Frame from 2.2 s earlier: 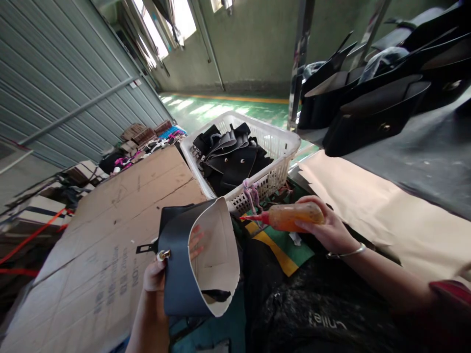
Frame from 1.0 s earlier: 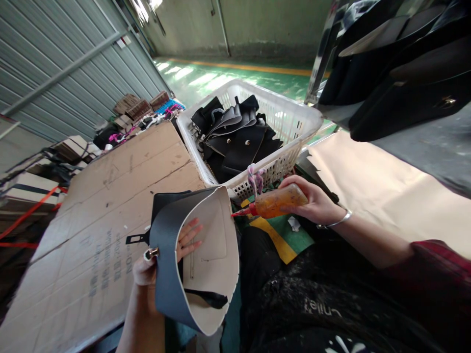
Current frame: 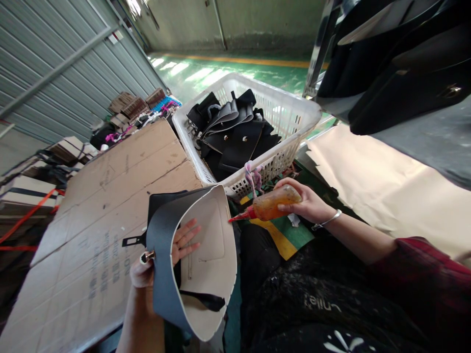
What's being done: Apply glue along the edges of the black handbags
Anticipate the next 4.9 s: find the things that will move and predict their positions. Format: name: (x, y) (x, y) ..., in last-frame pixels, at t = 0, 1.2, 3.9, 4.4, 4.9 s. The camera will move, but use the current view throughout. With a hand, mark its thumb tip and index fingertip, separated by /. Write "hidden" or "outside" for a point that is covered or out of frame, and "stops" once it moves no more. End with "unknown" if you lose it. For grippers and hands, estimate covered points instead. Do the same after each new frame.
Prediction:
black handbag with cream lining: (187, 260) (188, 258) hidden (135, 215) (175, 222)
glue bottle with red nozzle: (273, 204) (274, 213) (293, 268) (313, 241) (308, 225)
right hand: (276, 208)/(277, 192) (279, 218)/(279, 201) (313, 258)/(291, 242) (329, 238)/(306, 225) (312, 229)/(313, 208)

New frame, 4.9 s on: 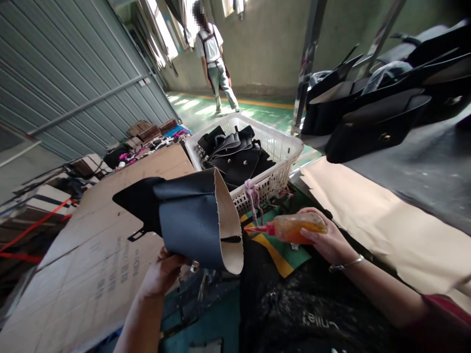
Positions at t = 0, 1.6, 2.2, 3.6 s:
glue bottle with red nozzle: (294, 227) (286, 230) (289, 240) (297, 229)
left hand: (188, 259)/(187, 258) (196, 254)/(196, 248) (197, 255)/(197, 253) (175, 238)/(171, 233)
right hand: (297, 229)/(299, 215) (290, 236)/(292, 222) (296, 248)/(297, 230) (304, 232)/(304, 221)

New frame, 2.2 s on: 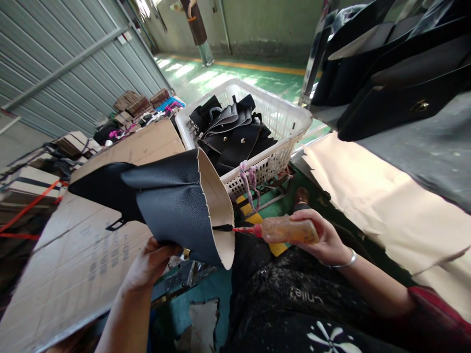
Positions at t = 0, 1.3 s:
glue bottle with red nozzle: (284, 230) (294, 219)
left hand: (182, 248)/(182, 245) (156, 230)/(153, 224)
right hand: (291, 239)/(293, 220) (302, 224)/(303, 210)

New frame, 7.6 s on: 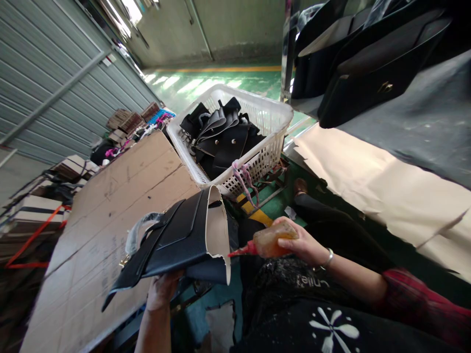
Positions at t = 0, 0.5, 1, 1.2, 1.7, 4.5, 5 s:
black handbag with cream lining: (180, 240) (184, 246) (180, 273) (182, 265) (169, 225) (188, 242) (189, 238)
glue bottle with red nozzle: (271, 241) (255, 253) (257, 249) (265, 242) (294, 218) (264, 222) (264, 213)
left hand: (182, 267)/(179, 254) (186, 282)/(183, 287) (137, 316)/(161, 281) (156, 269)/(168, 259) (141, 251)/(151, 242) (169, 273)/(165, 265) unknown
right hand: (279, 241)/(274, 227) (270, 245)/(249, 241) (275, 242)/(254, 240) (282, 233)/(264, 233) (306, 213)/(291, 207) (266, 222)/(269, 209) (267, 216)/(271, 203)

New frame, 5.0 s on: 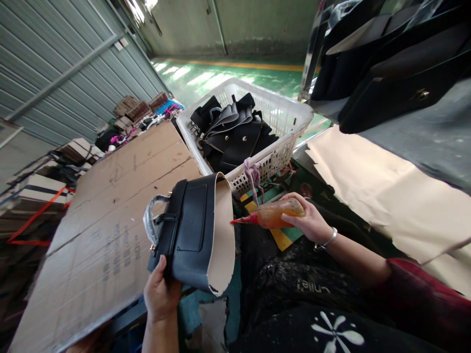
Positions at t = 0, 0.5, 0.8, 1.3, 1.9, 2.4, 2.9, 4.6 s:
black handbag with cream lining: (194, 231) (195, 228) (195, 228) (195, 227) (195, 227) (200, 228) hidden (177, 222)
glue bottle with red nozzle: (275, 214) (281, 244) (283, 228) (282, 258) (284, 248) (292, 255) (256, 228) (304, 211)
right hand: (279, 216)/(283, 204) (287, 244)/(285, 231) (284, 232)/(289, 217) (288, 256)/(284, 242) (287, 252)/(292, 234) (302, 244)/(281, 242) (265, 217)/(248, 211) (315, 212)/(310, 202)

